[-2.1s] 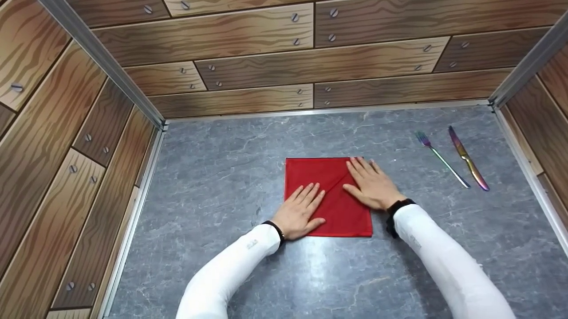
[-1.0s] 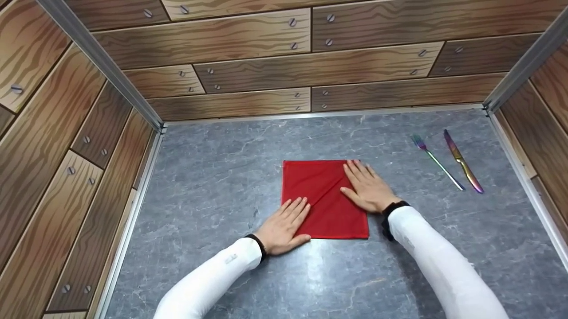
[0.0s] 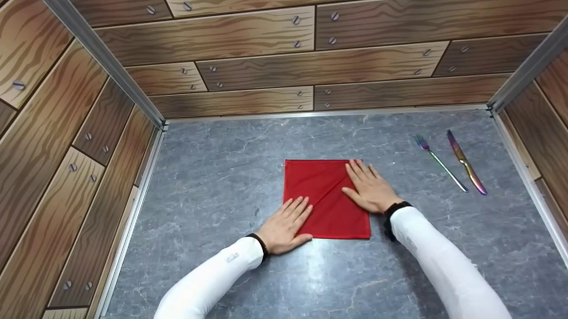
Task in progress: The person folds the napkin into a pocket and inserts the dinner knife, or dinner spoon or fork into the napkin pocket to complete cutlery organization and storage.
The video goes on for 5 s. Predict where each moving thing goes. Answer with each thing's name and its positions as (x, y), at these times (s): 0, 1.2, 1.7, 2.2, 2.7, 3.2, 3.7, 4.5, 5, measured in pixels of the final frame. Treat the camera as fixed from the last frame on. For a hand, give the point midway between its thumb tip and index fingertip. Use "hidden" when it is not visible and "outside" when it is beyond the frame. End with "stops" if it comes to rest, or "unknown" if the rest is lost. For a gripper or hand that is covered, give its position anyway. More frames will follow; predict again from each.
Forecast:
right hand: (351, 181) (337, 188) (346, 176) unknown

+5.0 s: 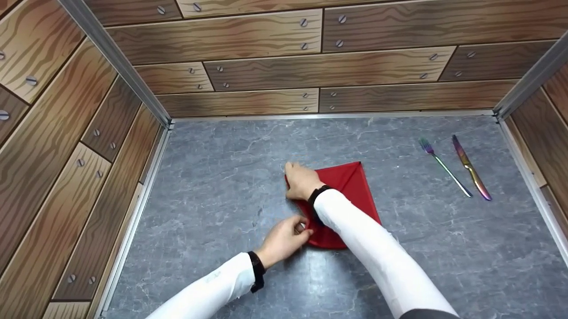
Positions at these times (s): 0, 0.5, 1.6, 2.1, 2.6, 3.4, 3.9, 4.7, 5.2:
red cloth napkin: (333, 206) (335, 206) (295, 177) (290, 179) (270, 175) (310, 199) (319, 200) (328, 200) (323, 201)
left hand: (318, 231) (320, 233) (295, 213) (284, 213) (285, 218) (352, 232) (364, 232) (331, 203) (308, 182)
right hand: (296, 186) (302, 177) (300, 127) (292, 127) (294, 138) (352, 166) (359, 168) (359, 166) unknown

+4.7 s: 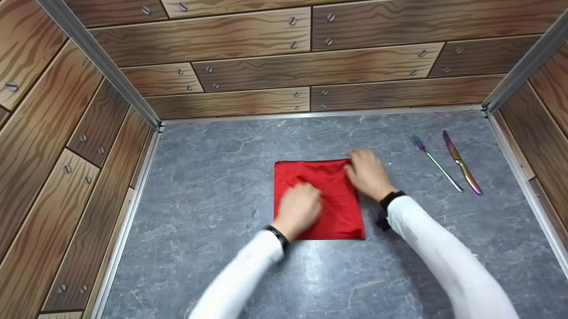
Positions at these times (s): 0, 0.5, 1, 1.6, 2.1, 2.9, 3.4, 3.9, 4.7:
left hand: (325, 202) (302, 181) (303, 184) (304, 185) (313, 215) (314, 214) (306, 183) (301, 184) (296, 217)

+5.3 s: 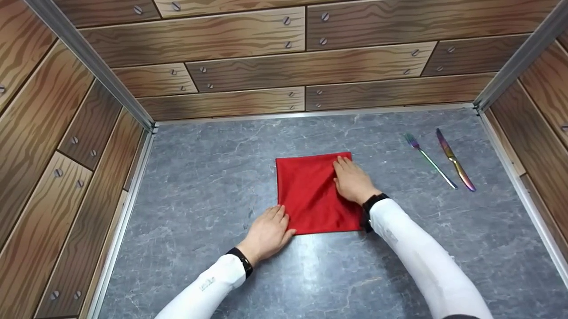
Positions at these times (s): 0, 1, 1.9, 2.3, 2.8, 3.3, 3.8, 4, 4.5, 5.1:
red cloth napkin: (318, 193) (317, 193) (318, 189) (317, 189) (316, 188) (316, 181) stops
left hand: (299, 225) (295, 228) (292, 214) (297, 223) (291, 218) (288, 201) (287, 192) stops
right hand: (342, 174) (350, 223) (354, 222) (358, 214) (358, 217) (361, 203) (358, 191) stops

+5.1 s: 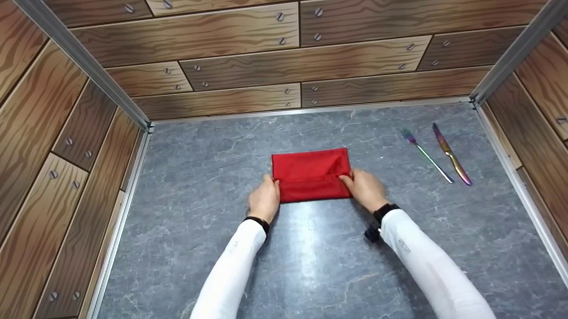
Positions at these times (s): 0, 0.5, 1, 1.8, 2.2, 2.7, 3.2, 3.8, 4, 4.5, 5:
left hand: (284, 186) (284, 185) (307, 187) (311, 196) stops
right hand: (352, 185) (350, 182) (350, 182) (353, 180) (337, 185) (313, 209) (326, 209) (342, 203) (342, 204) (336, 195) (336, 194)

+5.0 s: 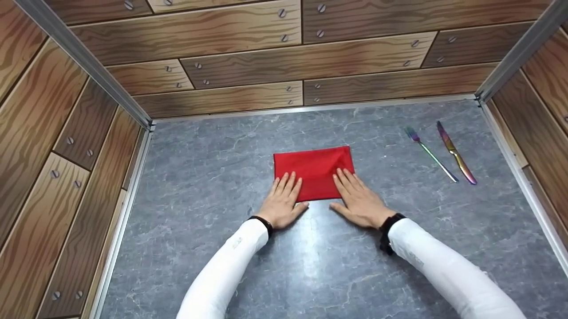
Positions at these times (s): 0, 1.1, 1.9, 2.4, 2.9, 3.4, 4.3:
left hand: (312, 194) (296, 175) (285, 176) (288, 181) stops
right hand: (339, 193) (346, 182) (357, 170) (356, 178) (355, 173) (357, 174) (361, 176)

